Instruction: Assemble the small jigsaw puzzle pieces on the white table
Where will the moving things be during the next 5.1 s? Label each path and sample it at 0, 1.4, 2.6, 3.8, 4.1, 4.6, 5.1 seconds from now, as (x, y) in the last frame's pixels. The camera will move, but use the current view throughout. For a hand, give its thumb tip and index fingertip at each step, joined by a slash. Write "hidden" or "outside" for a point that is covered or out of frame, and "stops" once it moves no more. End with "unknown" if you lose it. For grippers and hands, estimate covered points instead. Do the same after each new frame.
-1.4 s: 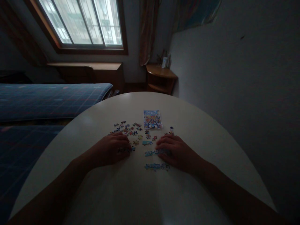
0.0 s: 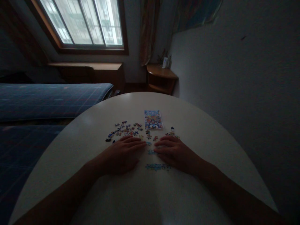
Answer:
left hand: (136, 161)/(148, 146) (137, 155)/(145, 150) (137, 158)/(148, 151) (139, 157)/(148, 151) (138, 156)/(147, 152) (137, 152)/(144, 149) (138, 152)/(144, 150)

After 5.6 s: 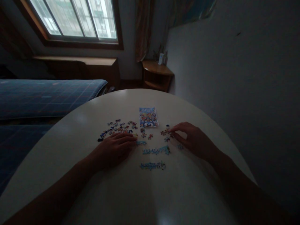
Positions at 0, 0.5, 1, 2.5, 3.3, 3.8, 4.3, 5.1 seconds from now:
blue puzzle piece with a dark tab: hidden hidden (126, 148) (131, 146) (140, 150) (142, 152) stops
left hand: (130, 148)/(138, 145) (126, 143)/(131, 142) (111, 141)/(112, 142) (129, 147)/(133, 148) (136, 151)/(139, 150) (136, 151)/(142, 150) (140, 155)/(142, 151) (140, 153)/(143, 151)
right hand: (173, 134)/(170, 133) (183, 149)/(180, 146) (181, 147)/(183, 146) (175, 144)/(176, 144) (150, 154)/(147, 150) stops

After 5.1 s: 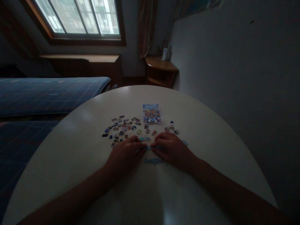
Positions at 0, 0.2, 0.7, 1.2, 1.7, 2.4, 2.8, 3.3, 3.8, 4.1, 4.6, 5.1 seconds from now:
right hand: (153, 149)/(151, 147) (153, 149)/(152, 148) (154, 149)/(152, 148) (154, 149)/(152, 147) (153, 149)/(149, 147) (152, 143)/(150, 140) (151, 148)/(148, 139) (148, 152)/(149, 145) (151, 149)/(149, 148) (151, 150)/(149, 150) stops

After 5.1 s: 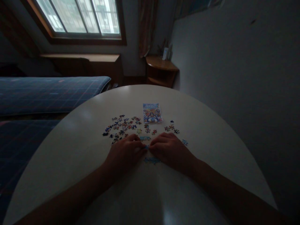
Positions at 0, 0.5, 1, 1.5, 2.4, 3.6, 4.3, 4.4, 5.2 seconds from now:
blue puzzle piece with a dark tab: (146, 148) (146, 147) (145, 148) (145, 148) (137, 145) stops
left hand: (144, 149)/(145, 148) (144, 148)/(145, 148) (142, 148)/(144, 145) (142, 149)/(144, 147) (130, 135)/(131, 130) (118, 124)/(120, 118) (111, 124)/(111, 115) (109, 121)/(109, 114) (113, 123)/(112, 125)
right hand: (151, 150)/(149, 151) (152, 151)/(149, 151) (152, 151)/(149, 150) (152, 151)/(150, 152) (164, 135)/(159, 129) (170, 129)/(167, 125) (176, 129)/(170, 124) (177, 130)/(173, 122) (178, 129)/(175, 122)

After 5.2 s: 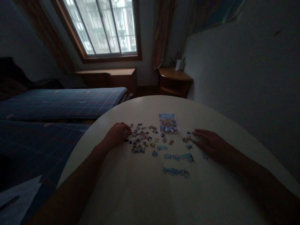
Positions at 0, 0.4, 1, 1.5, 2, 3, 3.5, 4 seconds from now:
dark navy puzzle piece: (131, 132) (130, 133) (131, 132) (137, 130) (159, 148) (148, 160) hidden hidden
left hand: (131, 131)/(130, 132) (130, 130)/(131, 131) (130, 132)/(131, 131) (137, 130)/(136, 130) (157, 146)/(157, 148) (146, 157)/(147, 159) (147, 156)/(146, 151) (152, 155)/(155, 151)
right hand: (196, 142)/(192, 133) (196, 142)/(191, 134) (196, 142)/(191, 134) (195, 140)/(190, 134) (175, 154)/(172, 147) (176, 153)/(174, 153) (200, 142)/(198, 143) (205, 157)/(204, 155)

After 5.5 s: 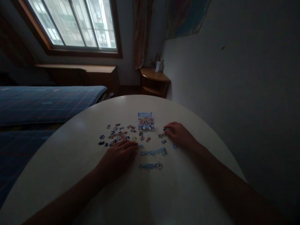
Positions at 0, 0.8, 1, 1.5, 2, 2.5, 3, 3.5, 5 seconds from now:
light-blue puzzle piece: (175, 146) (175, 146) (175, 146) (175, 146) (175, 146) (175, 146) (175, 146) (172, 145) (164, 149)
navy and white puzzle piece: (165, 129) (165, 128) (165, 129) (165, 130) (166, 130) (164, 133) (171, 135) (171, 136) hidden
left hand: (135, 151)/(139, 149) (128, 143)/(131, 137) (128, 142)/(130, 134) (124, 139)/(125, 134) (116, 133)/(119, 128) (118, 134)/(122, 127) (119, 137)/(116, 125) (122, 140)/(120, 126) (159, 196)/(164, 171)
right hand: (166, 130)/(164, 129) (166, 130)/(164, 128) (157, 133)/(152, 125) (155, 131)/(153, 126) (166, 130)/(164, 128) (167, 138)/(163, 134) (173, 139)/(171, 135) (174, 145)/(173, 145) (167, 155)/(162, 153)

